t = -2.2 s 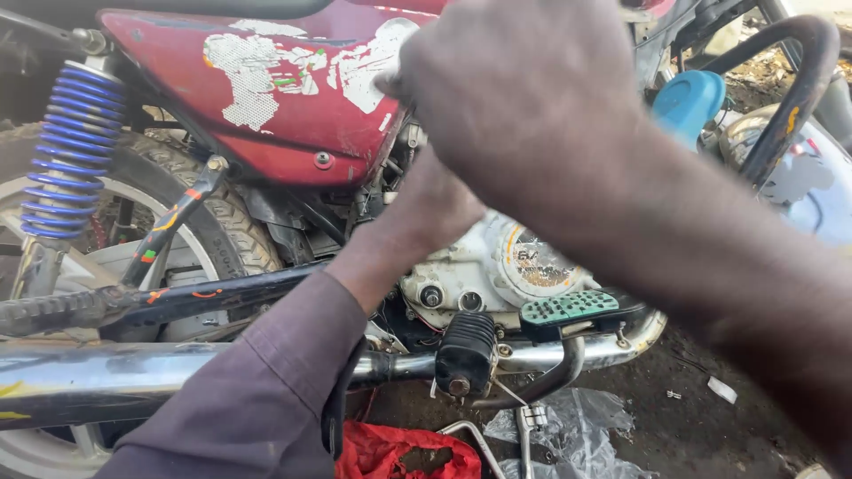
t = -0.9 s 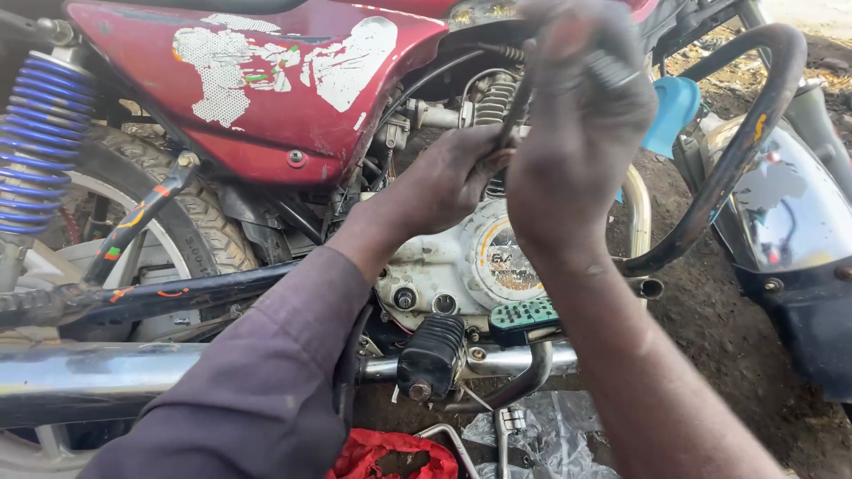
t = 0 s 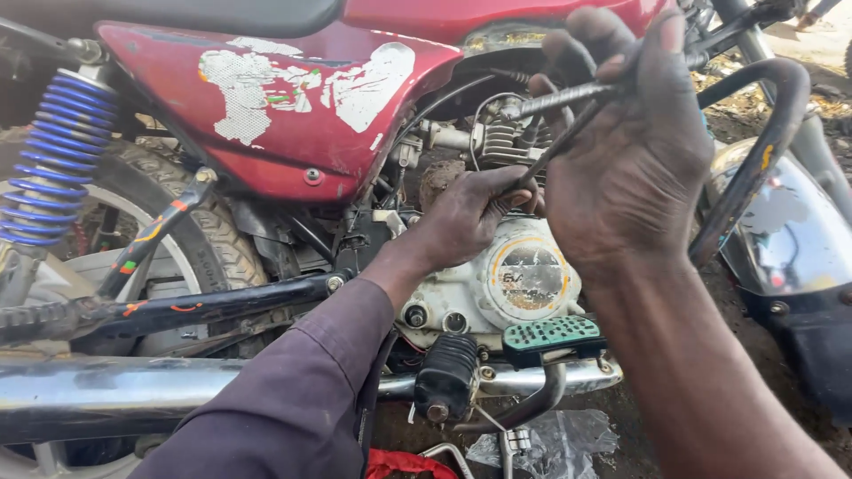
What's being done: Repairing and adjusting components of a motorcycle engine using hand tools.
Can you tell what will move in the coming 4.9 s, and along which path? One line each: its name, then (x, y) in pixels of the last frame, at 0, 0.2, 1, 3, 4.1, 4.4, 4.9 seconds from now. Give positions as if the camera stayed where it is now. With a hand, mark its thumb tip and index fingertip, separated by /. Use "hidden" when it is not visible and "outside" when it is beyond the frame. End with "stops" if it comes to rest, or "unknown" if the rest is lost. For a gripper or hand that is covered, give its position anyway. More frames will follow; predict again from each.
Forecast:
metal T-handle socket wrench: (559, 144) (564, 155) (558, 136) (525, 161) (562, 164) (557, 151) (545, 162)
left hand: (515, 202)/(545, 201) (506, 216)/(542, 210) (500, 211)/(534, 201) (524, 216)/(516, 215) (500, 189)/(523, 217) (521, 204)/(524, 219) (521, 198)/(530, 212)
right hand: (673, 22)/(620, 45) (595, 64)/(580, 83) (602, 30)/(555, 43) (532, 50)/(568, 70) (643, 84)/(669, 108) (560, 59)/(522, 110) (595, 88)/(601, 106)

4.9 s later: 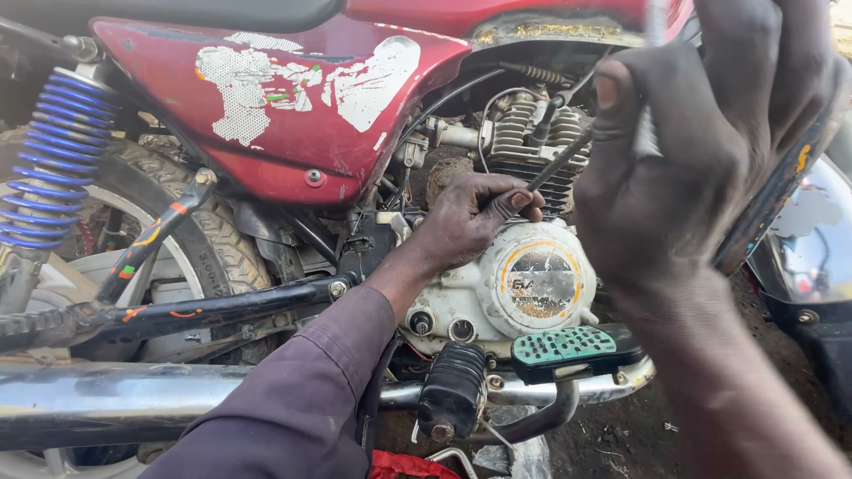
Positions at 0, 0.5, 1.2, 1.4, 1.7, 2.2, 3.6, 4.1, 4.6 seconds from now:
metal T-handle socket wrench: (564, 157) (556, 151) (589, 168) (562, 172) (535, 162) (539, 133) (549, 165) (510, 188) (543, 189)
left hand: (536, 194)/(545, 209) (529, 191)/(535, 215) (532, 195)/(525, 223) (525, 190)/(524, 223) (513, 180)/(523, 224) (518, 192)/(532, 221) (528, 200)/(530, 220) (501, 180)/(525, 218) (502, 165)/(528, 220)
right hand: (630, 74)/(632, 96) (611, 28)/(576, 52) (729, 70)/(624, 95) (628, 75)/(620, 120) (514, 80)/(573, 117) (503, 170)/(562, 151) (693, 156)/(551, 129) (552, 146)/(569, 167) (622, 193)/(650, 199)

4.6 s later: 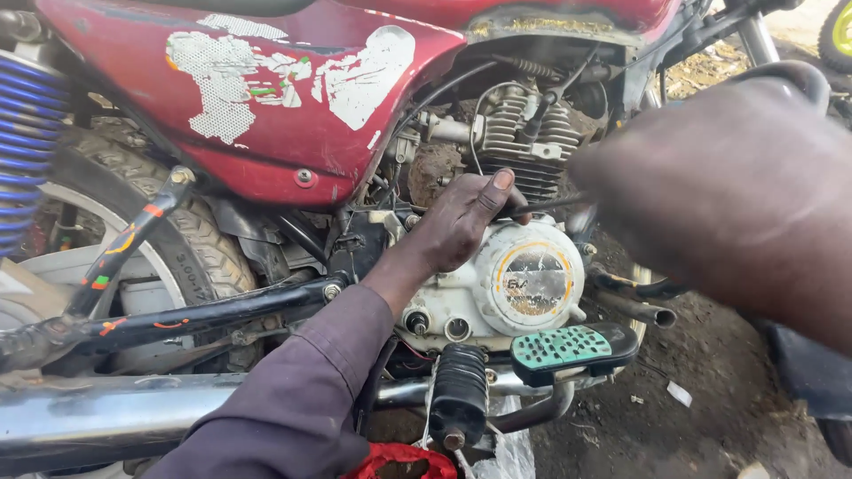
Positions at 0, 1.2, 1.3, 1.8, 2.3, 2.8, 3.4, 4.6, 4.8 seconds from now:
metal T-handle socket wrench: (552, 204) (527, 217) (536, 209) (565, 213) (495, 228) (539, 219) (605, 205) (490, 205) (543, 232)
left hand: (512, 178)/(531, 229) (494, 173)/(520, 222) (487, 169)/(520, 216) (598, 264)/(636, 109) (639, 119)/(669, 189) (710, 117)/(695, 213) (599, 200)/(608, 145) (476, 252)/(535, 204) (524, 271)/(521, 241)
right hand: (635, 214)/(664, 222) (582, 227)/(571, 214) (578, 220)/(579, 215) (603, 216)/(630, 223) (615, 210)/(629, 213) (633, 213)/(666, 181) (569, 195)/(614, 217) (519, 235)/(525, 201) (504, 166)/(490, 106)

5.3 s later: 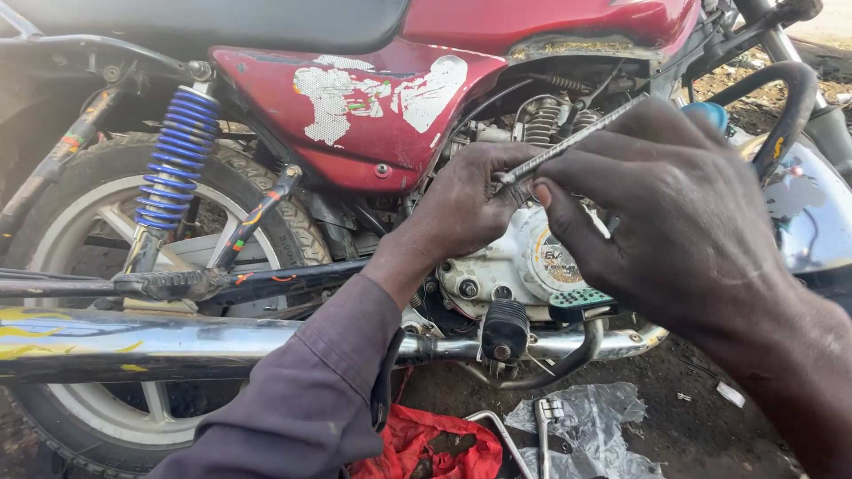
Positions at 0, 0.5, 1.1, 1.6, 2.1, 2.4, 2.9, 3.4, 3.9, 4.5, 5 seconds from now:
metal T-handle socket wrench: (546, 160) (553, 168) (544, 157) (561, 182) (593, 162) (565, 185) (493, 176) (554, 159) (560, 215) (518, 207) (540, 161)
left hand: (522, 195)/(556, 160) (552, 190)/(551, 169) (550, 187)/(536, 172) (557, 194)/(566, 190) (559, 193)/(556, 182) (555, 185)/(560, 173) (551, 190)/(548, 176) (543, 179)/(558, 178) (565, 203)/(555, 180) (522, 209)/(554, 198) (545, 179)/(556, 159)
right hand: (545, 189)/(549, 192) (596, 132)/(568, 119) (600, 167)/(588, 171) (606, 153)/(597, 150) (581, 148)/(566, 145) (586, 175)/(568, 171) (504, 169)/(541, 174) (596, 171)/(594, 163) (544, 131)/(533, 108) (525, 222)/(491, 188) (593, 140)/(591, 108)

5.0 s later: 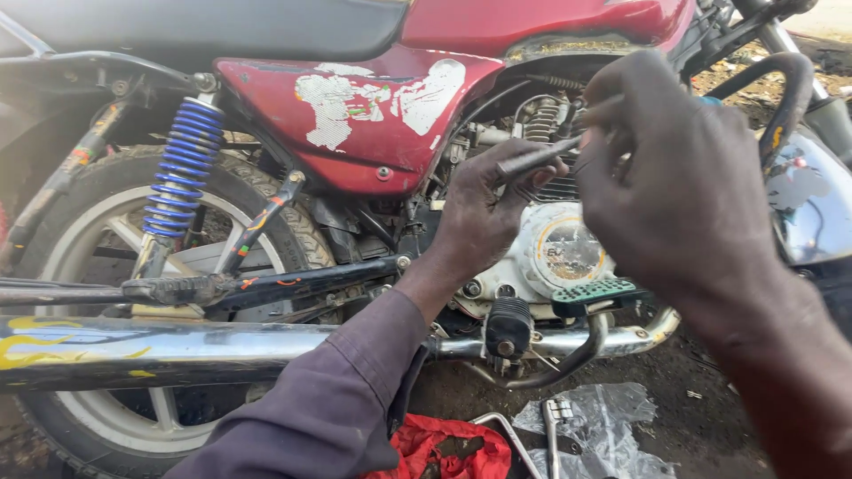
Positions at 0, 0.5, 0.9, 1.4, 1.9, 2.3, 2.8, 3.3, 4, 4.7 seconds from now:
metal T-handle socket wrench: (539, 158) (539, 181) (554, 157) (538, 181) (555, 172) (568, 178) (521, 154) (553, 176) (546, 157) (544, 166)
left hand: (545, 177)/(555, 156) (544, 196)/(541, 192) (558, 182)/(557, 167) (559, 184)/(573, 179) (550, 195)/(577, 184) (541, 209)/(575, 179) (527, 212)/(559, 207) (538, 208)/(564, 194) (537, 214)/(560, 196) (514, 208)/(550, 191)
right hand: (590, 135)/(586, 104) (535, 175)/(518, 177) (587, 128)/(576, 127) (559, 183)/(535, 168) (606, 148)/(581, 157) (560, 284)/(614, 263) (498, 160)/(589, 200) (607, 210)/(533, 144) (495, 159)/(488, 164) (535, 159)/(594, 179)

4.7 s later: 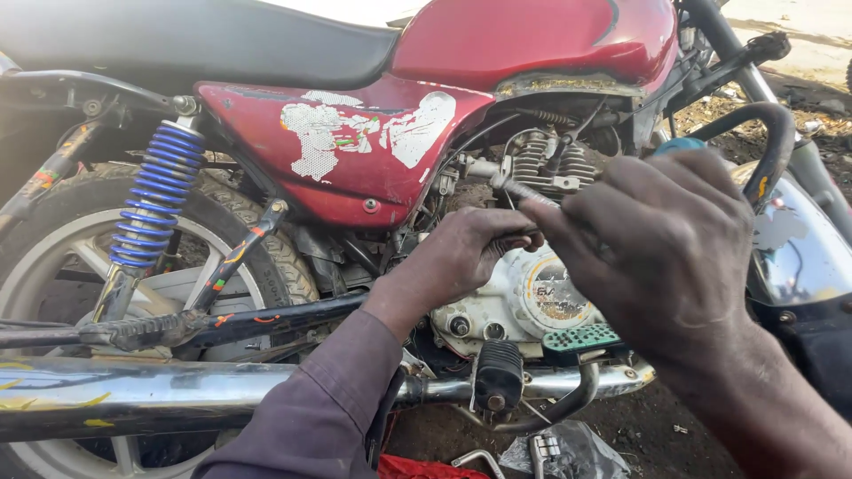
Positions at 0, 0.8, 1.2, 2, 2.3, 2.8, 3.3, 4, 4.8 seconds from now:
metal T-handle socket wrench: (535, 213) (531, 198) (509, 231) (527, 228) (515, 224) (532, 225) (544, 231) (536, 221) (509, 236)
left hand: (503, 250)/(540, 235) (501, 250)/(527, 240) (494, 250)/(529, 232) (490, 254)/(521, 251) (489, 251)/(528, 246) (483, 249)/(530, 231) (493, 254)/(532, 233) (516, 249)/(540, 243) (504, 255)/(527, 231)
right hand: (527, 211)/(587, 235) (485, 216)/(540, 246) (496, 177)/(481, 164) (497, 188)/(523, 215) (490, 181)/(463, 177) (565, 228)/(532, 186) (541, 160)/(607, 233) (580, 164)/(530, 148) (540, 231)/(539, 234)

